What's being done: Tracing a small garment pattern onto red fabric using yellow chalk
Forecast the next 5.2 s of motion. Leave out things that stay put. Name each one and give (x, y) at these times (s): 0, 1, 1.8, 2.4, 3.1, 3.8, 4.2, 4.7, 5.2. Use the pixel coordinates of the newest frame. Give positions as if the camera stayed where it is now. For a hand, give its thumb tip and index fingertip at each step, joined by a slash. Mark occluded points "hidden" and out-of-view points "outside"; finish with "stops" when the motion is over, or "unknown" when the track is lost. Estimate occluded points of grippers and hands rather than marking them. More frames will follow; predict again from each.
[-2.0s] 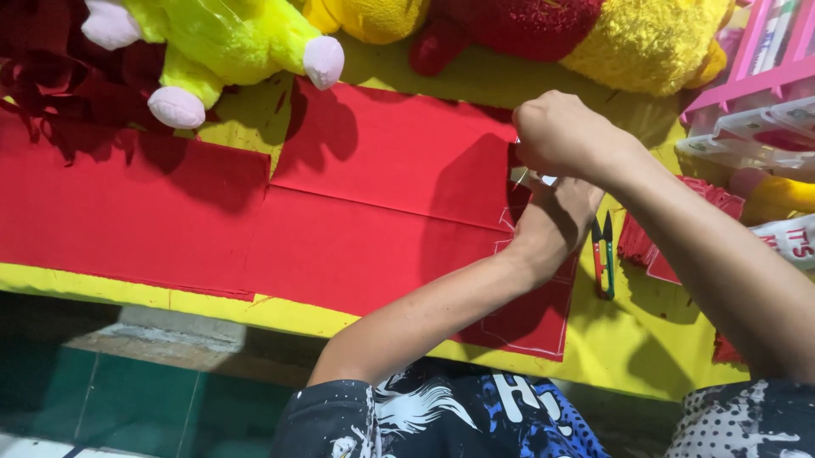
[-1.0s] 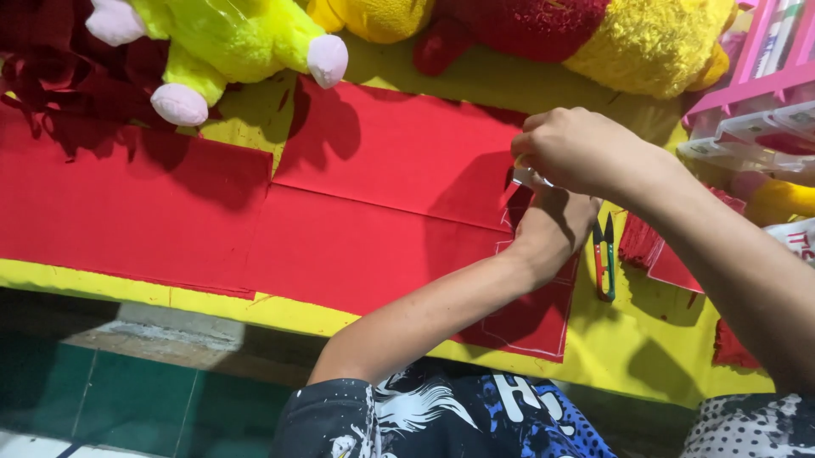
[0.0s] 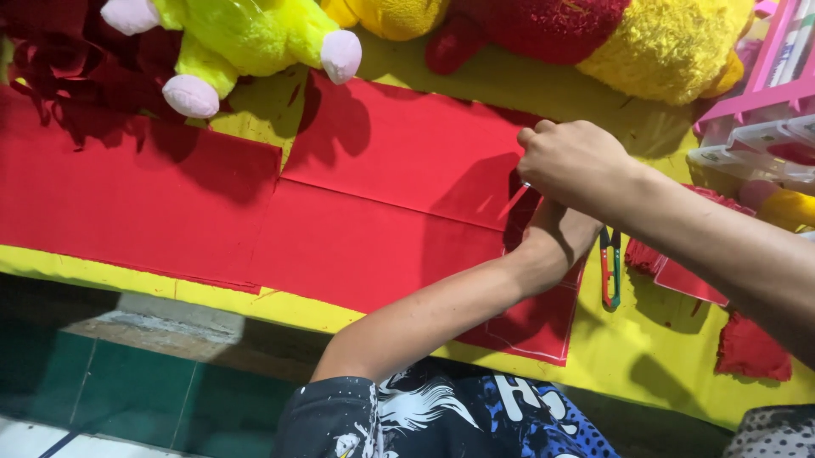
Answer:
white paper garment pattern: hidden (541, 177) (553, 169) (562, 163) (544, 156) (464, 143) (487, 136) (557, 144) (587, 153)
round yellow tailor's chalk: hidden hidden hidden (595, 125) (660, 215) (644, 230) (657, 183) (642, 146) (643, 142)
left hand: (572, 213)/(574, 220) (567, 208)/(584, 200) (572, 210)/(580, 216) (581, 209)/(591, 185) (537, 206)/(571, 171) (470, 195)/(487, 152) (491, 186)/(510, 146) (549, 181)/(578, 154) (579, 182)/(613, 158)
right hand: (542, 169)/(543, 175) (551, 173)/(556, 178) (542, 174)/(553, 181) (621, 154)/(582, 134) (676, 217)/(673, 210) (648, 235)/(653, 222) (657, 186)/(661, 177) (645, 145)/(650, 139) (648, 141)/(649, 139)

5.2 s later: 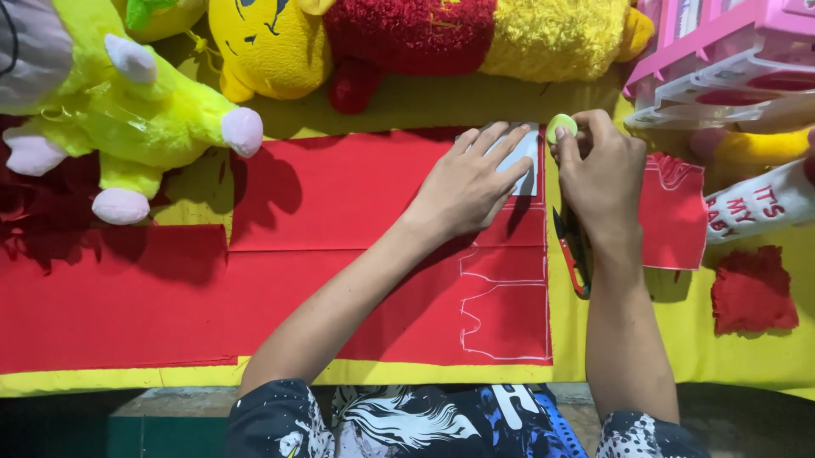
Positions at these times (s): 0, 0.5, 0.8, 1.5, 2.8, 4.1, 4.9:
white paper garment pattern: (507, 155) (508, 163) (507, 162) (508, 162) (402, 169) (414, 171) (416, 170)
round yellow tailor's chalk: (562, 129) (560, 128) (559, 127) (553, 126) (564, 168) (524, 179) (523, 182)
left hand: (509, 183)/(532, 155) (514, 193)/(540, 161) (511, 191)/(538, 158) (513, 192)/(537, 159) (411, 199)/(424, 172) (432, 207)/(443, 175) (421, 204)/(432, 178)
right hand: (565, 127)/(566, 124) (563, 127)/(567, 126) (561, 126)/(566, 125) (552, 126)/(558, 120) (569, 167)/(569, 163) (527, 179)/(528, 175) (527, 182)/(527, 177)

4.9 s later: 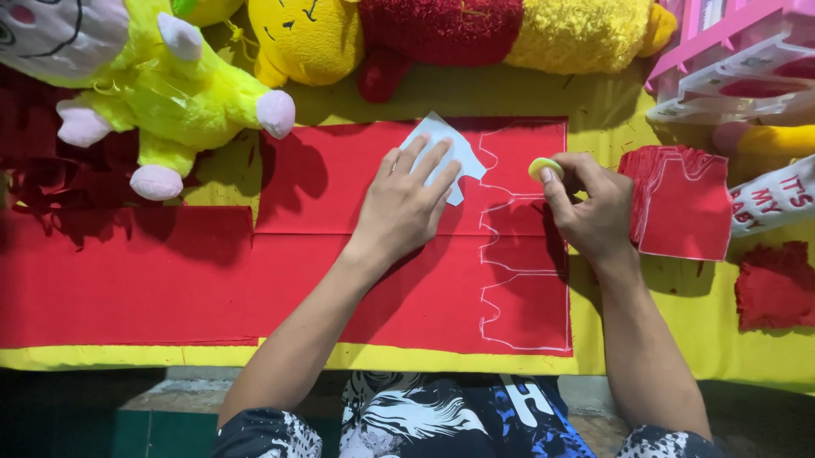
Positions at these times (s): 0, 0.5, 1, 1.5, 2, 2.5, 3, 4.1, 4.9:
round yellow tailor's chalk: (545, 169) (540, 171) (540, 172) (544, 169) (540, 171) (540, 172) (537, 174) (535, 174) (464, 210)
left hand: (444, 189)/(455, 163) (438, 181)/(444, 151) (438, 181)/(444, 152) (439, 182)/(443, 151) (439, 182)/(443, 151) (437, 183)/(443, 153) (438, 182)/(442, 152) (432, 187)/(443, 154) (411, 173)/(425, 167)
right hand: (548, 169)/(549, 164) (544, 170)/(544, 166) (542, 170)/(545, 167) (548, 167)/(548, 163) (545, 168)/(546, 165) (545, 169)/(545, 166) (542, 171)/(542, 170) (537, 173)/(538, 169) (477, 216)/(469, 205)

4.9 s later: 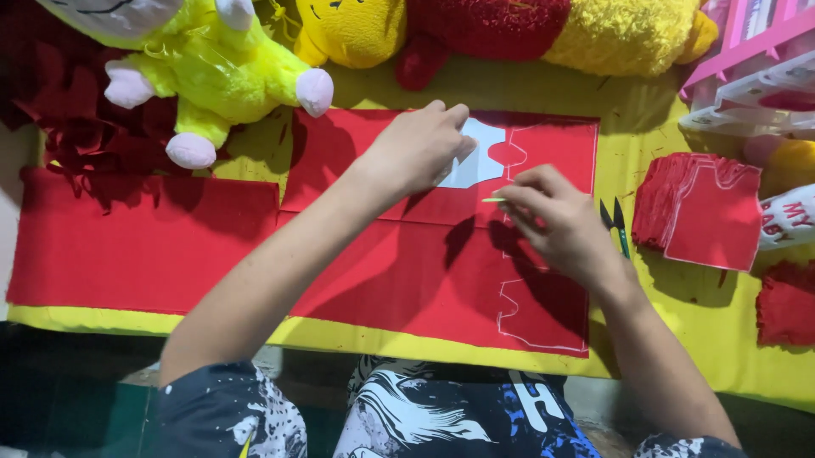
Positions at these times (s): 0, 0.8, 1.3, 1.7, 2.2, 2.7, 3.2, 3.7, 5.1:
white paper garment pattern: (467, 153) (471, 148) (472, 149) (469, 148) (465, 153) (450, 209) (448, 225) stops
round yellow tailor's chalk: (494, 200) hidden hidden (445, 180) (495, 182) (509, 174) stops
left hand: (439, 162)/(454, 156) (442, 152)/(447, 156) (442, 151)/(449, 157) (443, 161)/(451, 159) (443, 157)/(456, 153) (421, 225)/(451, 205) (420, 255)/(450, 228) (420, 260)/(454, 231) (426, 259)/(455, 229)
right hand: (506, 207)/(499, 195) (437, 193)/(439, 191) (436, 195)/(437, 195) (458, 191)/(457, 182) (499, 189)/(498, 182) (513, 180)/(513, 175) stops

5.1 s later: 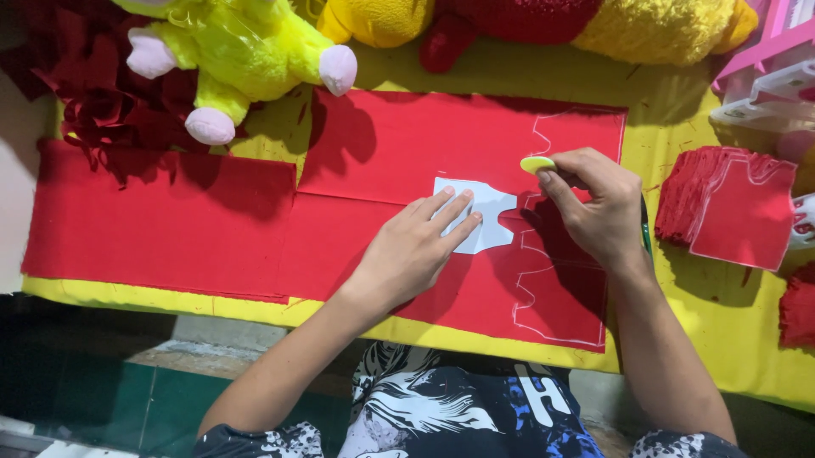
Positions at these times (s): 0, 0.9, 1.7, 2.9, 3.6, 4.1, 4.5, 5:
white paper garment pattern: (472, 215) (473, 168) (481, 134) stops
round yellow tailor's chalk: (536, 164) (532, 166) (534, 163) (536, 164) (538, 164) (541, 162) (541, 158) (460, 86)
left hand: (443, 247)/(475, 218) (450, 194)/(469, 168) (460, 159)/(467, 139) (465, 164)/(472, 142) (465, 163)/(469, 143) (466, 163)/(470, 141) (466, 163)/(469, 141) (446, 159)/(473, 136)
right hand: (539, 167)/(539, 165) (538, 169)/(536, 164) (544, 166)/(540, 159) (542, 167)/(541, 160) (544, 167)/(541, 159) (547, 165)/(544, 156) (549, 162)/(546, 153) (472, 89)/(470, 83)

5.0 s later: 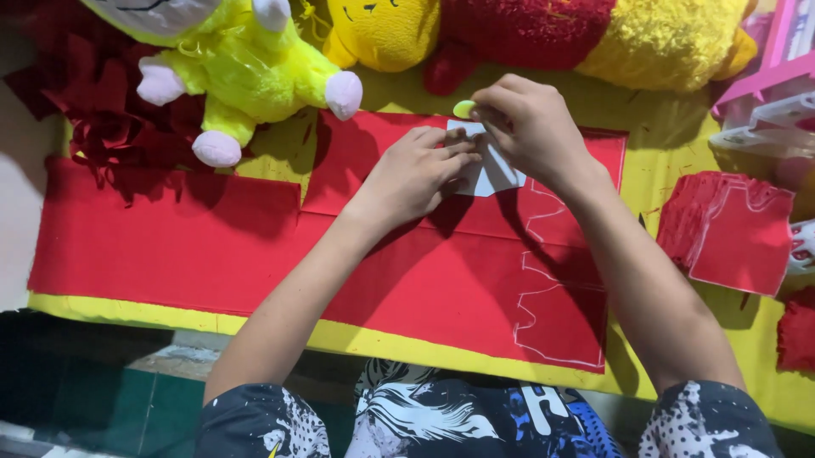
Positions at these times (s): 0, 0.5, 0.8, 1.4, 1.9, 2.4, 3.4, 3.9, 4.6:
white paper garment pattern: (485, 159) (485, 163) (484, 163) (484, 157) (487, 157) (472, 229) (478, 240) stops
round yellow tailor's chalk: (465, 109) (451, 110) (450, 111) (468, 102) (535, 165) (569, 216) (567, 219) (549, 212) (443, 194)
left hand: (450, 178)/(477, 157) (455, 178)/(475, 157) (457, 178)/(476, 155) (459, 180)/(477, 156) (469, 183)/(468, 164) (451, 251)/(460, 230) (453, 262)/(471, 241) stops
right hand: (477, 112)/(475, 107) (460, 111)/(462, 112) (467, 112)/(470, 122) (478, 104)/(479, 98) (543, 173)/(541, 165) (573, 226)/(573, 217) (573, 227)/(572, 217) (552, 223)/(554, 211) (460, 199)/(452, 193)

